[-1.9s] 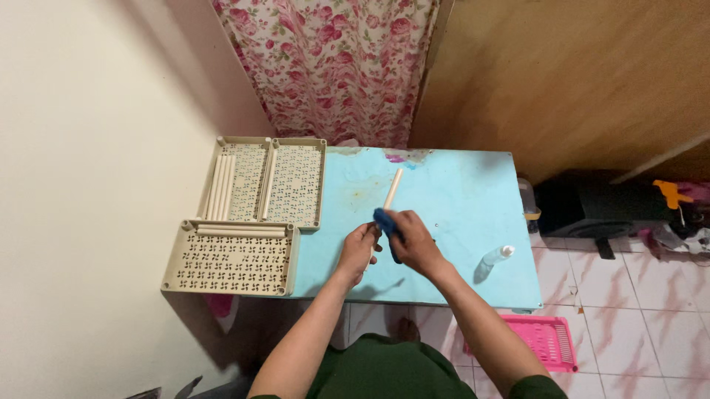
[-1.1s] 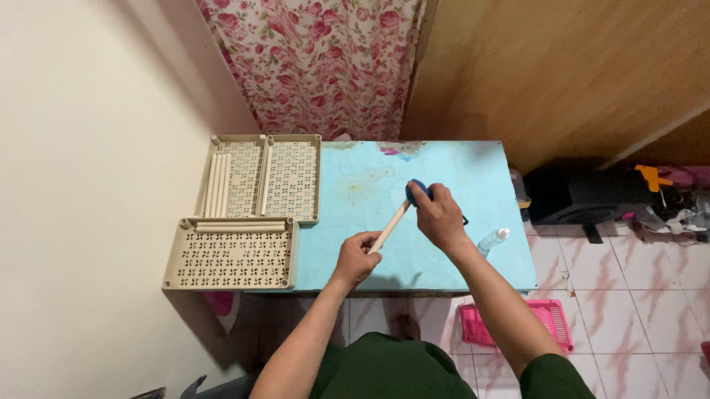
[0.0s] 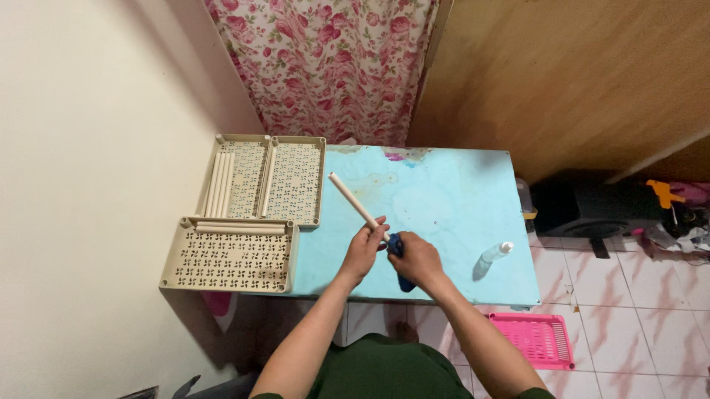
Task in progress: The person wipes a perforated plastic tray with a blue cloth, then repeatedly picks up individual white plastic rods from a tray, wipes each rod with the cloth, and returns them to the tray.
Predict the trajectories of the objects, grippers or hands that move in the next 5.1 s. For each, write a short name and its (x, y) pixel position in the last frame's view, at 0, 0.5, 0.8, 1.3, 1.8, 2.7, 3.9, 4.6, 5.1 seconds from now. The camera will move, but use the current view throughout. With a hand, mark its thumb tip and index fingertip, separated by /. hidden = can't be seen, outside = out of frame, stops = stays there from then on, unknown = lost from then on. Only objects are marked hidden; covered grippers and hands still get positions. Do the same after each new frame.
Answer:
blue cloth: (399, 257) (381, 242) (406, 201) (388, 228) (375, 239) (377, 245) (389, 228) (396, 220) (406, 206)
white plastic rod: (362, 209) (377, 203) (397, 221) (392, 212) (380, 216) (380, 224) (385, 224) (388, 225) (390, 233)
left hand: (380, 227)/(386, 219) (366, 219)/(382, 228) (377, 234)/(388, 237) (376, 225)/(388, 239) (367, 223)/(381, 224) (369, 221)/(382, 218) (366, 217)/(387, 219) (378, 227)/(387, 227) (380, 231)/(391, 226)
right hand: (390, 253)/(397, 241) (392, 253)/(384, 229) (411, 212)/(408, 189) (402, 239)/(395, 212) (388, 253)/(380, 231) (392, 256)/(381, 236) (400, 239)/(392, 219) (407, 232)/(397, 213) (418, 213)/(409, 198)

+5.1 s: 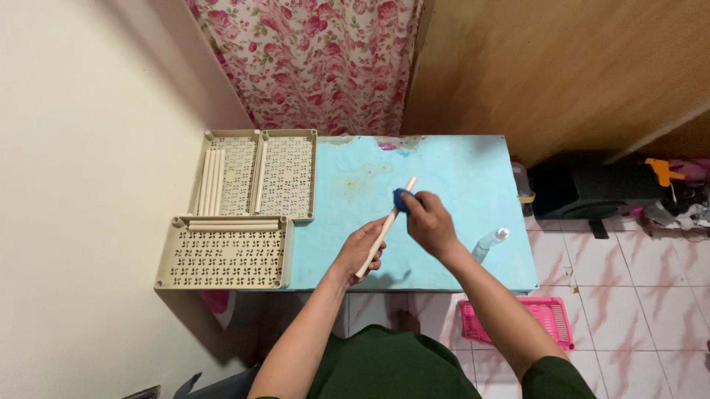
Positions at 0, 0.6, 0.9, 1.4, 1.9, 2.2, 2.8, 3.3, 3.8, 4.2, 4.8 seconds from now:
blue cloth: (402, 199) (409, 195) (367, 247) (423, 214) (430, 249) stops
white plastic rod: (386, 227) (385, 228) (374, 215) (375, 234) (380, 228) (336, 233) (239, 230) (240, 228) (236, 226) stops
white plastic rod: (261, 176) (261, 176) (261, 176) (261, 176) (261, 176) (261, 176) (261, 176) (261, 176) (261, 176) (261, 176) (269, 165)
left hand: (377, 226)/(388, 220) (379, 229)/(388, 222) (364, 210)/(377, 210) (379, 240)/(376, 230) (354, 242)/(356, 232) (308, 242)/(309, 232) (206, 239)/(194, 224) (209, 233)/(197, 223) (210, 225)/(197, 215) (249, 190)/(249, 188) (276, 186)/(273, 183)
right hand: (414, 207)/(404, 192) (415, 203)/(411, 184) (383, 264)/(369, 246) (429, 217)/(430, 200) (414, 226)/(410, 212) (380, 228)/(378, 221) (281, 235)/(288, 223) (272, 239)/(283, 223) (271, 235)/(282, 217) (309, 203)/(314, 196) (313, 203)/(314, 187)

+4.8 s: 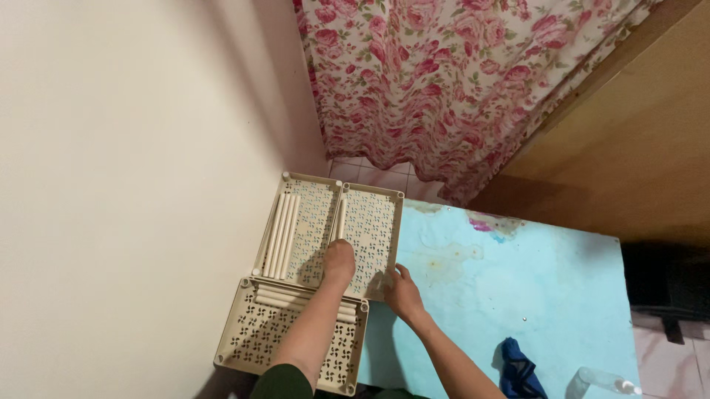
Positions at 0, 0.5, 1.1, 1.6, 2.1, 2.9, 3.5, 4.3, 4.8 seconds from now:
blue cloth: (518, 371) (518, 371) (518, 371) (523, 379) (514, 362) (511, 371) (515, 380) (541, 392) (516, 383)
white plastic rod: (341, 229) (368, 232) (414, 327) (450, 343) (493, 343) (496, 341) (509, 336) (486, 331) (535, 361)
left hand: (345, 255)/(340, 249) (369, 255)/(364, 243) (412, 351)/(409, 332) (446, 365)/(443, 346) (486, 365)/(482, 348) (512, 390)/(496, 379) (512, 383)/(503, 382) (474, 359)/(478, 352) (494, 389)/(495, 386)
right hand: (386, 287)/(389, 266) (394, 288)/(398, 267) (435, 363)/(441, 344) (500, 364)/(516, 351) (525, 360)/(519, 344) (510, 391)/(515, 369) (547, 381)/(543, 367) outside/(550, 373) outside

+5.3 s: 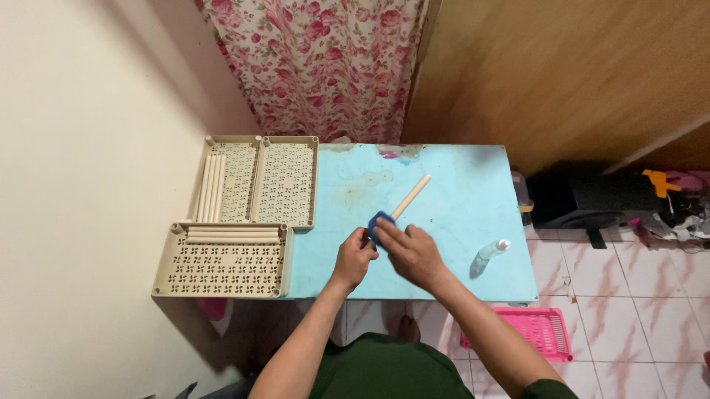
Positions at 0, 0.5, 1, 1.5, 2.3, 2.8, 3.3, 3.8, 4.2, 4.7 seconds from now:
blue cloth: (379, 227) (380, 234) (421, 213) (425, 217) (403, 258) (411, 195) (402, 203) (378, 231) (374, 237) (367, 250)
white plastic rod: (397, 212) (406, 219) (400, 229) (396, 228) (365, 216) (388, 239) (382, 238) (375, 222) (374, 223) (371, 229)
left hand: (375, 246)/(376, 240) (375, 241)/(367, 229) (370, 234)/(370, 237) (373, 234)/(366, 234) (362, 216)/(366, 207) (392, 249)/(394, 237) (379, 235)/(388, 226) (370, 224)/(379, 218) (368, 227)/(378, 219) (364, 226)/(377, 224)
right hand: (394, 247)/(378, 230) (394, 249)/(378, 227) (422, 215)/(420, 204) (430, 217)/(428, 208) (400, 245)/(397, 234) (415, 207)/(409, 186) (405, 219)/(400, 195) (391, 247)/(378, 226) (386, 256)/(372, 237) (384, 267)/(366, 249)

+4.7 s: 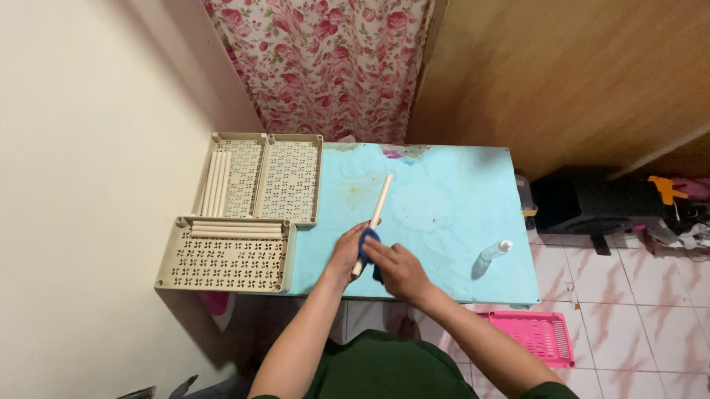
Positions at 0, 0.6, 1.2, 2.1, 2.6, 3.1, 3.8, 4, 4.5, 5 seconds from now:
blue cloth: (368, 245) (366, 251) (367, 247) (405, 253) (419, 257) stops
white plastic rod: (373, 225) (370, 230) (371, 235) (338, 237) (310, 233) (239, 235) (238, 230) (236, 229) (232, 235) (232, 235)
left hand: (366, 222)/(379, 220) (365, 230)/(375, 225) (347, 226)/(372, 230) (334, 249)/(335, 234) (275, 243)/(278, 229) (207, 238)/(198, 224) (204, 236)/(197, 222) (204, 235)/(197, 220) (212, 193)/(214, 192) (227, 196)/(224, 193)
right hand: (386, 262)/(367, 244) (385, 264)/(366, 244) (377, 259)/(362, 242) (404, 247)/(407, 234) (368, 232)/(367, 227) (290, 243)/(297, 232) (271, 241)/(286, 225) (273, 240)/(285, 225) (282, 196)/(293, 178) (287, 193)/(295, 182)

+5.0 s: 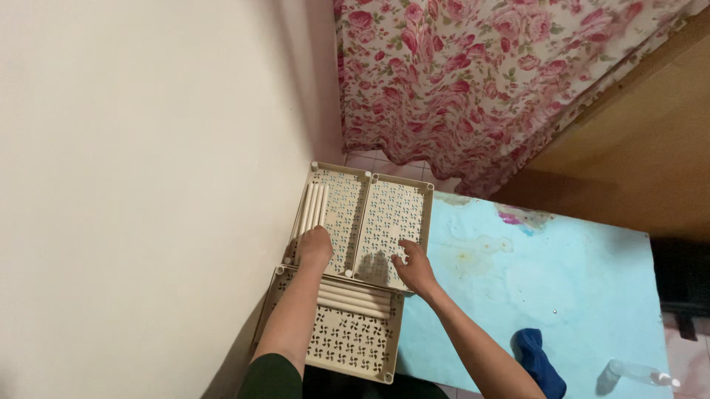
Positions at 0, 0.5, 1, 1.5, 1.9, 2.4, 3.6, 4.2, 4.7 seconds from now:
blue cloth: (537, 361) (537, 361) (537, 361) (537, 361) (533, 356) (567, 359) (600, 365) (545, 385) (579, 365)
white plastic rod: (322, 216) (355, 205) (417, 264) (455, 310) (482, 312) (543, 323) (569, 372) (518, 304) (568, 344)
left hand: (322, 243)/(318, 237) (355, 229)/(350, 222) (415, 292)/(412, 285) (455, 341)/(454, 334) (484, 342)/(483, 336) (529, 358)/(532, 351) (535, 392)/(542, 390) (539, 350)/(529, 330) (550, 376)/(549, 366)
right hand: (395, 256)/(401, 241) (394, 250)/(400, 235) (429, 302)/(436, 281) (509, 335)/(526, 323) (530, 352)/(541, 339) (572, 381)/(571, 349) (595, 366)/(592, 357) (532, 379)/(532, 371) (576, 378)/(580, 354)

